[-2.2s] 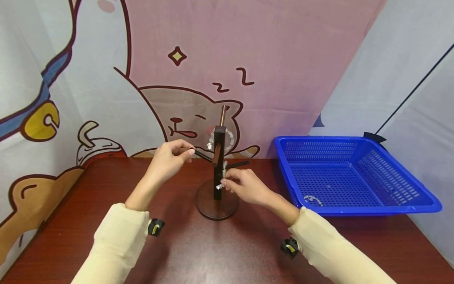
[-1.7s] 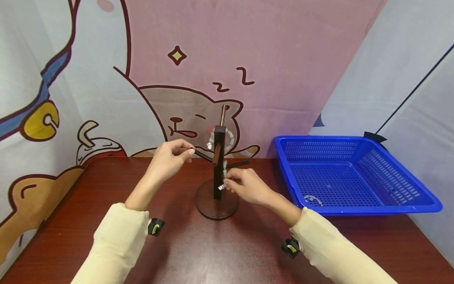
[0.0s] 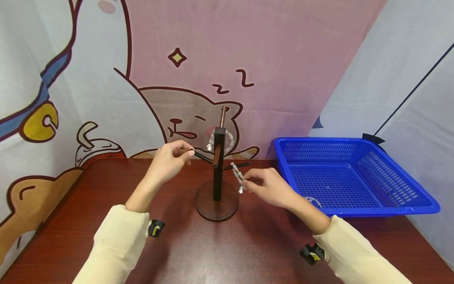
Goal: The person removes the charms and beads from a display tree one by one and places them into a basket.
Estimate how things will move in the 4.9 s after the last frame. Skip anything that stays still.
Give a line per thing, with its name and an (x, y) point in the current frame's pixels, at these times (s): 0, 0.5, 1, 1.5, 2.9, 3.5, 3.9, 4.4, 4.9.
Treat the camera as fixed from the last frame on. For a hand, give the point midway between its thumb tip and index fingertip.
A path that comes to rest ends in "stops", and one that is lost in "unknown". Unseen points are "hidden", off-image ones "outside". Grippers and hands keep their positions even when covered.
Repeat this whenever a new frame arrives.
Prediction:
clear bead bracelet with white charm: (238, 175) (242, 174) (246, 172) (251, 170) (272, 168) (297, 172) (311, 182) (315, 196) (313, 200)
right hand: (248, 185) (253, 183) (258, 181) (262, 177) (287, 172) (312, 175) (327, 185) (331, 198) (331, 198)

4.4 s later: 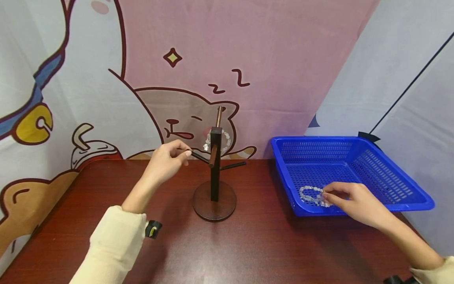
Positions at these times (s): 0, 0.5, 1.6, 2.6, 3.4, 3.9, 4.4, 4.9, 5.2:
right hand: (328, 197) (328, 196) (306, 183) (272, 177) (248, 169) (243, 167) stops

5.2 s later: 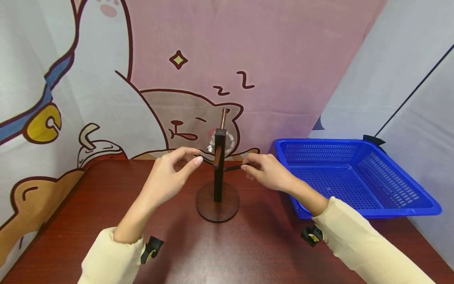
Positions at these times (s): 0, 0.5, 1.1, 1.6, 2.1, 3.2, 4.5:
dark wooden display tree: (219, 175) (219, 175) (220, 175) (223, 174) (225, 175) (228, 177) (228, 177)
left hand: (207, 157) (222, 167) (217, 165) (206, 162) (199, 155) (197, 143) (197, 143)
right hand: (248, 169) (248, 169) (249, 171) (249, 178) (244, 185) (238, 191) (247, 172)

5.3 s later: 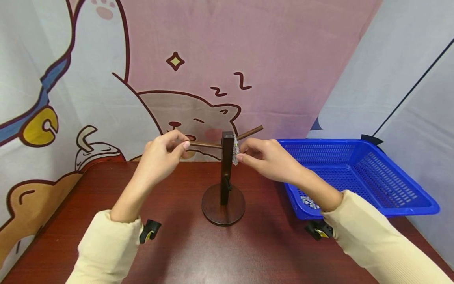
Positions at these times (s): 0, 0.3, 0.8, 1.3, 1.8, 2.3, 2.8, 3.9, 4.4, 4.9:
pale bead bracelet with pink and silver charms: (236, 149) (235, 149) (236, 149) (238, 148) (241, 147) (246, 144) (254, 141) (265, 137) (267, 136) (274, 150)
right hand: (243, 159) (242, 158) (242, 157) (247, 154) (254, 151) (263, 148) (270, 146) (281, 143) (284, 141) (288, 144)

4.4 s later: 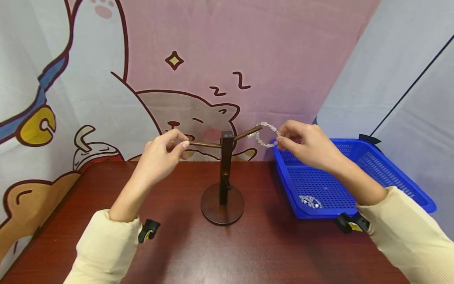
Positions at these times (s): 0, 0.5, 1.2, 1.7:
pale bead bracelet with pink and silver charms: (267, 135) (273, 149) (294, 165) hidden
right hand: (283, 140) (287, 143) (303, 160) unknown

